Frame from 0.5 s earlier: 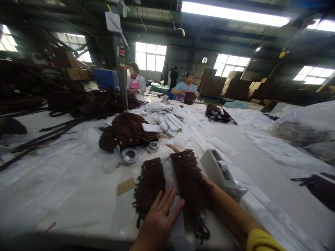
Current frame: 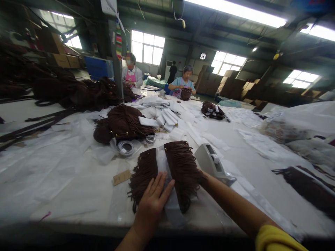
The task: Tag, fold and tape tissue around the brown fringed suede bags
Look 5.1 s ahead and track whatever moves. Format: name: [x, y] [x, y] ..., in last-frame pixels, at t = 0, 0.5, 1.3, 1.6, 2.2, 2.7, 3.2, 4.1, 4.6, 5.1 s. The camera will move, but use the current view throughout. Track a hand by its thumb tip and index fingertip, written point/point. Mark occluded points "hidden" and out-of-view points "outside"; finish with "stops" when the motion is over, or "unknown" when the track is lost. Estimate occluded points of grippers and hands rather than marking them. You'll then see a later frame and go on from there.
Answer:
brown fringed suede bag: [165, 174] [168, 171] [177, 174] [179, 177] [179, 178] [181, 179] [181, 175] [179, 177] [178, 179] [174, 177]
white tissue strip: [163, 167] [167, 176] [174, 190] [174, 190] [173, 177] [174, 178] [175, 197] [175, 220] [178, 225] [177, 200]
left hand: [158, 195]/[174, 181] [164, 180]/[169, 163] [168, 193]/[177, 179] [169, 197]/[177, 183] [169, 197]/[178, 183] [170, 202]/[179, 188] [169, 200]/[178, 190] [168, 200]/[175, 195] [167, 204]/[176, 194] [164, 209]/[172, 199]

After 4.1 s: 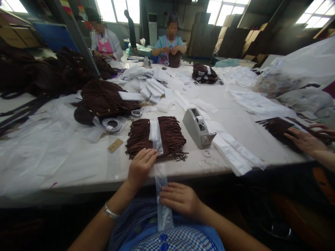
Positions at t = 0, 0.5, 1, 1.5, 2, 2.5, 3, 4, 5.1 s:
white tissue strip: [160, 171] [161, 173] [157, 156] [155, 140] [155, 139] [156, 137] [157, 137] [156, 137] [156, 140]
left hand: [155, 159]/[160, 154] [154, 162]/[160, 153] [151, 165]/[157, 157] [154, 153]/[149, 141] [156, 149]/[156, 142] [157, 149]/[157, 137] [158, 149]/[157, 137] [159, 150]/[157, 137] [156, 150]/[157, 138]
right hand: [167, 206]/[162, 202] [169, 203]/[164, 200] [167, 155]/[156, 155] [155, 132]/[155, 133] [156, 130]/[158, 125] [155, 127]/[157, 119] [211, 127]/[208, 131] [212, 143]/[211, 146] [155, 127]/[156, 121]

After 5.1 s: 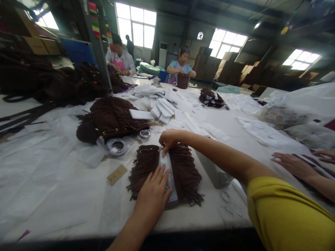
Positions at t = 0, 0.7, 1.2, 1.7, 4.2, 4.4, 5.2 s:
brown fringed suede bag: [165, 174] [167, 171] [168, 171] [171, 174] [167, 189] [166, 187] [168, 186]
white tissue strip: [167, 173] [176, 175] [179, 177] [181, 199] stops
left hand: [166, 186]/[169, 170] [169, 189]/[172, 175] [170, 190]/[171, 175] [162, 196]/[166, 179] [140, 181]/[146, 177] [120, 185]/[129, 186] [144, 190]/[149, 185]
right hand: [165, 154]/[166, 147] [195, 166]/[191, 159] [211, 181]/[203, 181] [203, 199]/[196, 197] [186, 184]/[182, 179] [198, 177]/[196, 177] [196, 186]/[188, 184]

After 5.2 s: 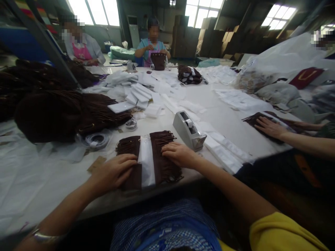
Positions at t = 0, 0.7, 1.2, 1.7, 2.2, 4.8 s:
brown fringed suede bag: [148, 160] [147, 158] [147, 158] [147, 158] [152, 162] [226, 124]
white tissue strip: [147, 160] [147, 160] [147, 160] [147, 160] [144, 171] [229, 122]
left hand: [126, 168]/[131, 164] [121, 171]/[127, 166] [124, 178]/[129, 170] [132, 206]/[131, 198] [137, 201]/[140, 190] unknown
right hand: [171, 155]/[165, 155] [180, 143]/[173, 144] [179, 157]/[169, 157] [166, 152]/[160, 146] [150, 146]/[156, 149] [165, 131]/[160, 121]

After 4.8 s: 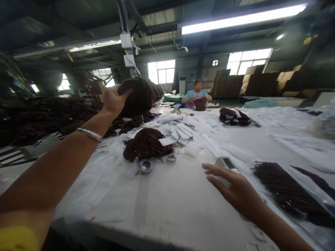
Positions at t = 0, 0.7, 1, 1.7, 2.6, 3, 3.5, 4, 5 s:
brown fringed suede bag: hidden [189, 202] [186, 208] [187, 227] [186, 239] [180, 247] [180, 241] [182, 248] [186, 230]
right hand: [210, 178]/[205, 166] [207, 230]/[218, 202] [209, 235]/[212, 205] outside/[188, 246] [200, 249]/[193, 234] [190, 225]/[183, 213] [193, 219]/[189, 200] [177, 198]/[177, 200] [185, 197]/[186, 209]

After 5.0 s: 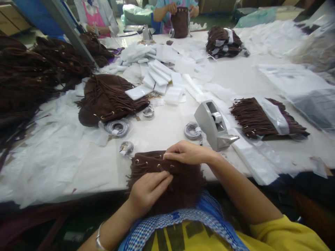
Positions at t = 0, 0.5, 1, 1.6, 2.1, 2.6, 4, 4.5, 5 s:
brown fringed suede bag: [166, 180] [168, 183] [169, 181] [164, 181] [166, 177] [161, 175] [167, 159] [162, 173] [162, 173]
small tag in clear plastic: hidden hidden hidden hidden hidden hidden [156, 92] [149, 102] [131, 129]
left hand: [164, 183]/[172, 175] [162, 203]/[172, 197] [161, 187]/[160, 164] [154, 203]/[150, 200] [145, 154]/[140, 160] [159, 175]/[163, 158] [160, 88]/[158, 88] [143, 83]/[141, 84] [115, 117]/[117, 106]
right hand: [164, 155]/[166, 163] [147, 160]/[143, 159] [148, 159]/[148, 156] [154, 151]/[155, 149] [172, 148]/[180, 149] [174, 174]/[168, 160] [124, 161]/[120, 158] [148, 117]/[144, 115] [130, 134]/[131, 125]

